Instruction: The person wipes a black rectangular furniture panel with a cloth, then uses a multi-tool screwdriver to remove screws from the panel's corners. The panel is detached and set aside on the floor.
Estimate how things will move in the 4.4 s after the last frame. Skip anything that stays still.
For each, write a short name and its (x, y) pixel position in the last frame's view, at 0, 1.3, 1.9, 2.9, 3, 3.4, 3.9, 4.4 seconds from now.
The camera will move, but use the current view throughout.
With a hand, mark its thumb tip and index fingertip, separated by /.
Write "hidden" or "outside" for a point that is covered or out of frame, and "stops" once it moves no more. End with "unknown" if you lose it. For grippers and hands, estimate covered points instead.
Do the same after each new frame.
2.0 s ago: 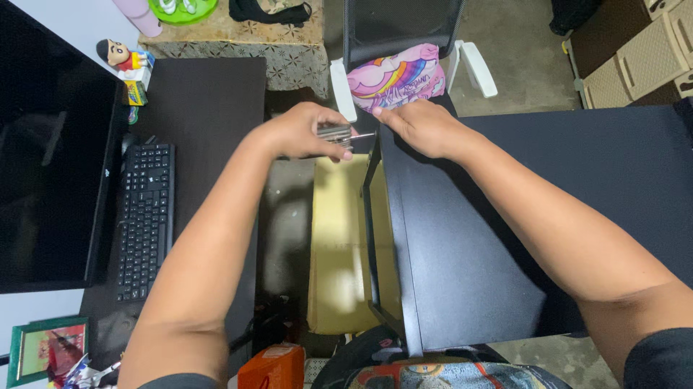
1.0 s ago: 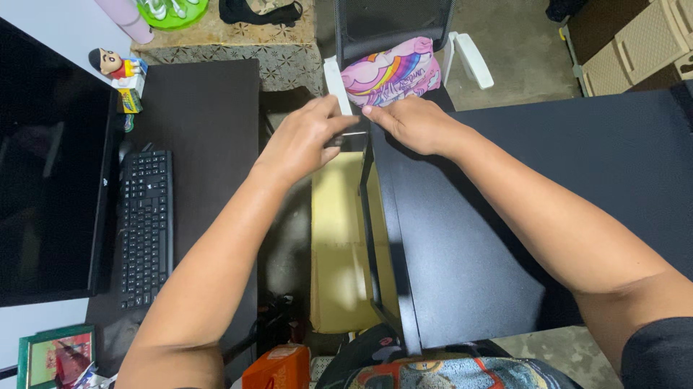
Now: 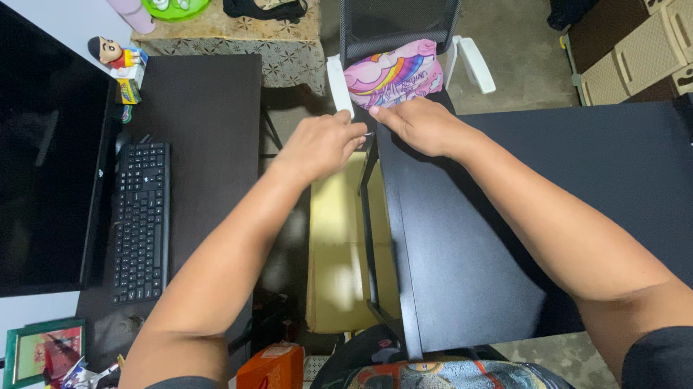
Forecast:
black rectangular furniture panel: (547, 221) (545, 227) (544, 227) (525, 206) (529, 202) (533, 206) (523, 193) (546, 203)
metal multi-tool screwdriver: (358, 137) (313, 162) (352, 152) (345, 142) (342, 140) (328, 151) hidden hidden
left hand: (363, 142)/(362, 135) (353, 141)/(364, 143) (379, 136)/(369, 137) (373, 135)/(347, 122) (370, 133)/(346, 119) (353, 140)/(329, 129) (327, 158)/(319, 165) (425, 216)/(444, 222)
right hand: (374, 111)/(399, 133) (389, 111)/(402, 126) (386, 111)/(396, 119) (488, 276)/(489, 312) (479, 323)/(471, 358) (500, 273)/(476, 265) (538, 308)/(512, 290) (621, 237)/(597, 218)

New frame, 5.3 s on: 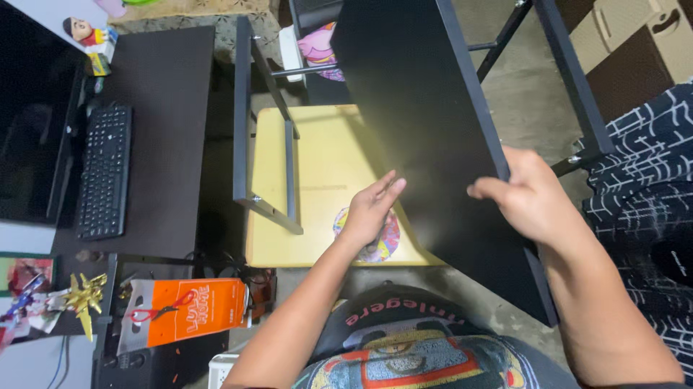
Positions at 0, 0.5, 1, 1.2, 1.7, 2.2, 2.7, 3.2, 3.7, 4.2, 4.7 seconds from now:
black rectangular furniture panel: (439, 140) (427, 165) (449, 273) (464, 298) (498, 325) (531, 279) (539, 243) (542, 236) (536, 275) (524, 287) (503, 312)
metal multi-tool screwdriver: hidden (401, 207) (433, 292) (447, 327) outside (520, 327) (529, 279) (535, 271) (533, 304) (529, 320) (512, 338)
black plastic stool: hidden hidden outside outside outside outside (641, 310) (615, 299) (597, 302) (538, 261) (519, 257)
left hand: (400, 187)/(394, 174) (434, 198)/(380, 152) (487, 309)/(457, 259) (495, 343)/(472, 324) (531, 368)/(517, 366) (535, 293)/(533, 304) (543, 258)/(536, 264) (547, 250)/(541, 256) (534, 281)/(532, 288) (523, 296)/(521, 299) (514, 315)/(513, 320)
right hand: (479, 189)/(467, 179) (465, 264)/(461, 248) (464, 361)/(460, 312) outside/(479, 350) outside/(517, 380) (548, 325)/(545, 302) (582, 310)/(592, 317) (578, 312)/(595, 326) (548, 313)/(571, 312) (505, 279)/(519, 268) (512, 267)/(507, 278)

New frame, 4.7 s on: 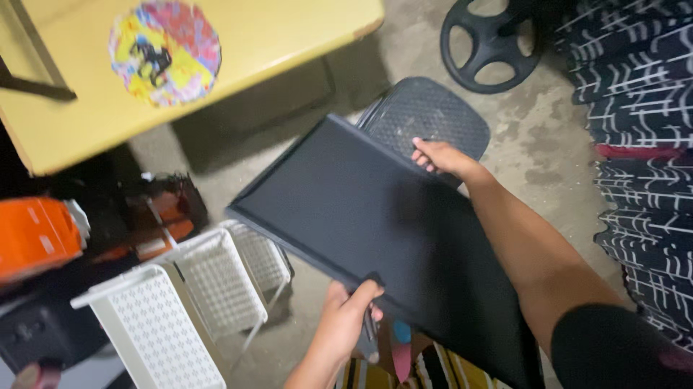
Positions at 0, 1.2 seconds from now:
black rectangular furniture panel: (390, 243) (406, 150)
metal multi-tool screwdriver: (368, 335) (352, 216)
left hand: (374, 283)/(378, 287) (363, 191)/(354, 204)
right hand: (416, 143)/(416, 161) (451, 110)/(451, 102)

